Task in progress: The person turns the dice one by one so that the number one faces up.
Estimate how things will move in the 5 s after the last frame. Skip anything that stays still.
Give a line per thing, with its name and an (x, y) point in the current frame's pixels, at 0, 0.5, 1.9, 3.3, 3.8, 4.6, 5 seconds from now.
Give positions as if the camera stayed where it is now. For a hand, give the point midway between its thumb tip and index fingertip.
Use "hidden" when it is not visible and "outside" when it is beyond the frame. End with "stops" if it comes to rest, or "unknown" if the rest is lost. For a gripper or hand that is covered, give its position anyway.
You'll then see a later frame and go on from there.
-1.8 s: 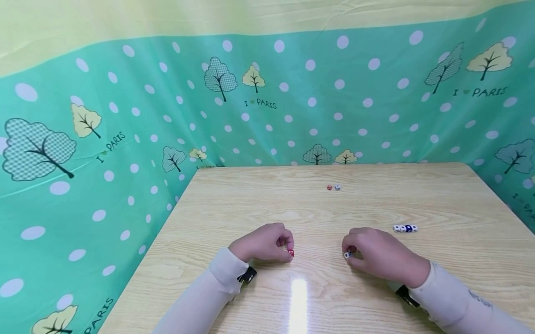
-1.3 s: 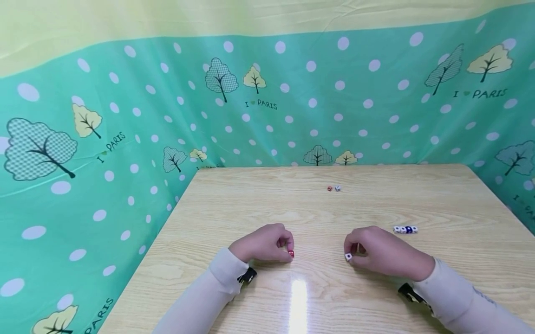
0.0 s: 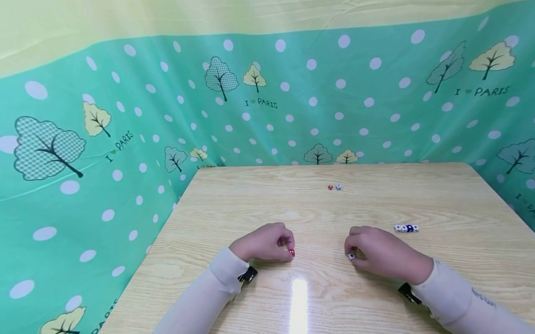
white die: (351, 256) (353, 254) (388, 228) (392, 227) stops
right hand: (349, 261) (351, 258) (387, 233) (392, 232) stops

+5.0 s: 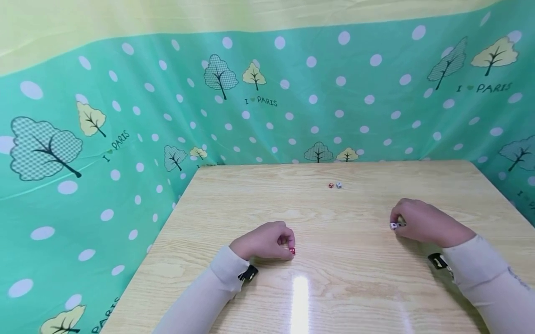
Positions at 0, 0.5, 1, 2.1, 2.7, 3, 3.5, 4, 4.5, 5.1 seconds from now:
white die: (339, 186) (339, 186) (339, 186) (341, 196) (350, 237) (350, 248) (350, 256) stops
right hand: (393, 232) (364, 218) (343, 191) (341, 199) (349, 242) (350, 255) (350, 262) stops

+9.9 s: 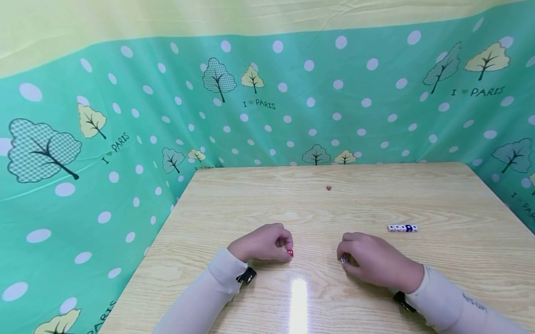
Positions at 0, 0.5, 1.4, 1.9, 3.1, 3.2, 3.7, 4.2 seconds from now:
white die: (344, 261) (342, 260) (345, 261) (345, 261) (379, 229) (385, 229) (418, 221) (424, 225)
right hand: (341, 266) (341, 265) (344, 264) (342, 265) (378, 235) (385, 233) (415, 226) (423, 230)

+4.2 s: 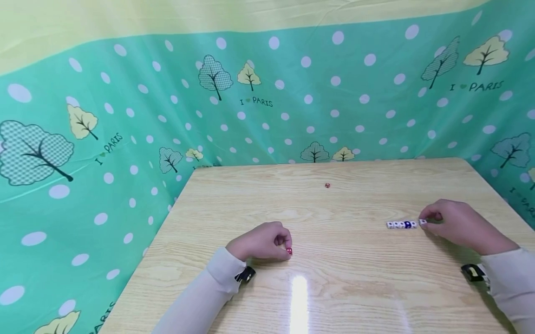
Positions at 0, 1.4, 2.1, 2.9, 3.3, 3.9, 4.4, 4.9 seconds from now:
red die: (327, 185) (327, 185) (327, 185) (327, 185) (327, 185) (326, 187) (330, 208) (338, 238)
right hand: (422, 226) (418, 229) (390, 213) (341, 197) (330, 189) (326, 191) (331, 214) (339, 242)

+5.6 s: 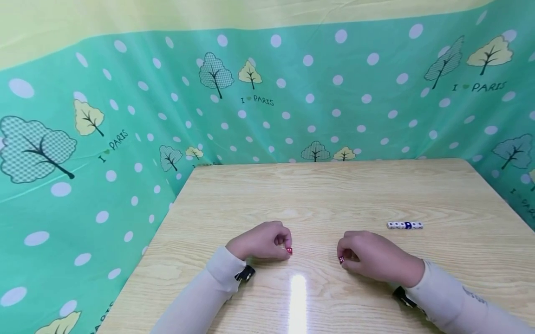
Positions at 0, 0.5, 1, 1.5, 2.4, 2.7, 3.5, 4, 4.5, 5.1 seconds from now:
red die: (341, 260) (341, 260) (340, 258) (338, 255) (338, 257) (339, 257) (340, 259) (344, 255) (354, 247) (365, 237)
right hand: (341, 265) (340, 265) (339, 264) (337, 261) (339, 261) (340, 261) (340, 262) (344, 260) (354, 250) (367, 242)

